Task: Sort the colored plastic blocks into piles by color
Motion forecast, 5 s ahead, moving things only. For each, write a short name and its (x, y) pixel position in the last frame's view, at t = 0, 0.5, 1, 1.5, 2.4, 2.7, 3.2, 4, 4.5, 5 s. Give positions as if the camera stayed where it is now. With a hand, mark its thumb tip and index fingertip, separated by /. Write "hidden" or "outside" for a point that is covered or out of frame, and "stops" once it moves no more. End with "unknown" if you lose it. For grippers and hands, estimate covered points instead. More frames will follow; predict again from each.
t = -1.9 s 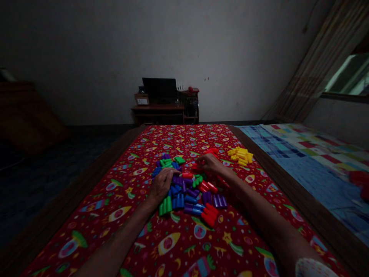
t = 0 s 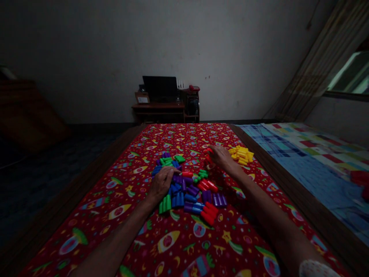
red plastic block: (187, 174) (200, 155) (213, 150) (213, 151) hidden hidden hidden hidden hidden hidden
red plastic block: (208, 185) (208, 185) (208, 185) (206, 185) (203, 145) (216, 150) (213, 150) hidden hidden hidden
red plastic block: hidden hidden hidden hidden (177, 172) (177, 172) (177, 173) (217, 154) (215, 154) hidden
red plastic block: (209, 213) (209, 213) (209, 213) (209, 213) (209, 213) (209, 213) (209, 213) (209, 213) (209, 213) (210, 184)
left hand: (173, 169)/(180, 174) (173, 170)/(180, 174) (173, 170)/(180, 174) (173, 170)/(181, 175) (182, 176)/(180, 173) (182, 176)/(180, 174) (182, 176)/(180, 174) (179, 174)/(183, 179) stops
right hand: (208, 153)/(207, 152) (203, 154)/(204, 160) (212, 150)/(212, 154) (201, 182)/(199, 177) (206, 147)/(208, 148) (220, 151)/(219, 149) (195, 163)/(191, 160) (221, 149)/(219, 152) (203, 189)/(201, 187) (212, 187)/(199, 174)

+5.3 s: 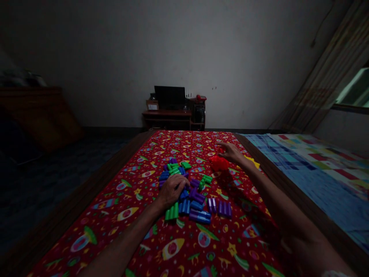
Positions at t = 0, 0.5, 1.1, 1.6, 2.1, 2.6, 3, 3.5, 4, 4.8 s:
pile of blue, green and purple blocks: (186, 193) (186, 193) (186, 191) (187, 206) (180, 202) stops
purple plastic block: hidden hidden hidden hidden hidden hidden (195, 210) (257, 184) (266, 193) (266, 193)
purple plastic block: hidden hidden hidden hidden hidden hidden hidden (211, 196) (209, 199) (246, 186)
left hand: (185, 180)/(189, 187) (183, 179)/(188, 180) (178, 155)/(182, 157) (185, 178)/(192, 176) (204, 244)/(210, 234) (177, 210)/(182, 203) (172, 204)/(177, 192) stops
right hand: (219, 154)/(215, 144) (216, 155)/(212, 154) (206, 178)/(200, 171) (202, 174)/(190, 172) (204, 203)/(199, 188) (201, 238)/(196, 219) (199, 206)/(194, 203) (251, 183)/(247, 175) (207, 203)/(203, 198) (237, 182)/(232, 178)

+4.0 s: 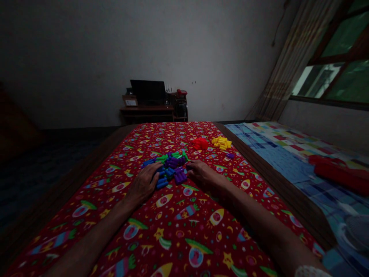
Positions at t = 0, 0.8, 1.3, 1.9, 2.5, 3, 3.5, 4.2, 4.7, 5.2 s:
purple plastic block: (190, 167) (217, 154) (227, 153) hidden hidden hidden hidden hidden hidden hidden
purple plastic block: (180, 175) (180, 175) (188, 170) (210, 163) (227, 157) stops
purple plastic block: hidden hidden (179, 169) (179, 169) (185, 164) (236, 152) (235, 156) hidden hidden hidden
right hand: (189, 171)/(185, 170) (211, 152)/(208, 151) (190, 174)/(185, 171) (211, 156)/(206, 150) (187, 166)/(187, 169) (235, 148)/(236, 150) (186, 161)/(182, 157) (225, 154)/(222, 155) (199, 159)/(195, 158) (180, 175)/(182, 169)

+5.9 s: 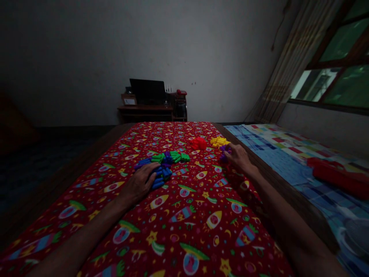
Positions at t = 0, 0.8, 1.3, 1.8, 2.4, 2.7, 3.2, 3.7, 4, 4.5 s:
purple plastic block: (167, 162) (166, 164) (188, 143) (232, 150) (230, 157) hidden hidden hidden hidden hidden
purple plastic block: hidden hidden hidden (131, 166) (128, 161) (155, 166) (217, 144) (227, 154) hidden hidden
purple plastic block: hidden hidden hidden (146, 178) (146, 178) (146, 178) (146, 177) (147, 169) (159, 166) (161, 166)
left hand: (155, 174)/(159, 166) (155, 174)/(160, 165) (150, 171)/(157, 163) (135, 167)/(135, 160) (135, 161)/(134, 158) (159, 166)/(155, 158) (148, 180)/(148, 176) (149, 171)/(148, 171) (154, 165)/(154, 169) (160, 167)/(161, 168)
right hand: (225, 152)/(224, 150) (170, 166)/(168, 168) (189, 146)/(185, 144) (231, 149)/(230, 147) (224, 133)/(223, 138) (165, 166)/(162, 164) (216, 144)/(219, 147) (222, 144)/(223, 147) (165, 169)/(166, 169) (163, 170)/(161, 166)

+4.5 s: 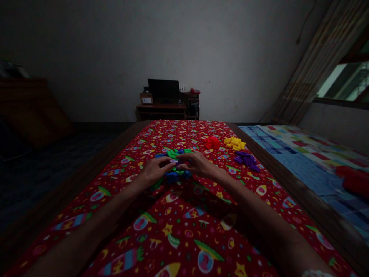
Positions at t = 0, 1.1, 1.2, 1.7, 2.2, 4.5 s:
purple plastic block: (176, 162) (236, 156) (240, 156) hidden hidden hidden
purple plastic block: (182, 154) (182, 154) (182, 154) (182, 154) (180, 154) (169, 156)
left hand: (177, 163)/(176, 165) (149, 163)/(153, 163) stops

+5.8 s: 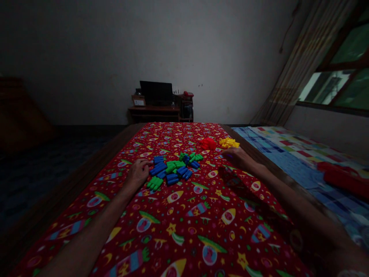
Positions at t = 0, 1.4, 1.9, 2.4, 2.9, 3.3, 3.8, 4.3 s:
pile of blue, green and purple blocks: (172, 168) (167, 174) stops
green plastic block: hidden (174, 162) (182, 159) (207, 157) (210, 158) stops
green plastic block: hidden hidden (172, 161) (172, 161) (172, 162) (204, 157) (209, 156) (209, 156)
left hand: (147, 165)/(153, 166) (156, 162)/(159, 156) (161, 169)/(165, 168) stops

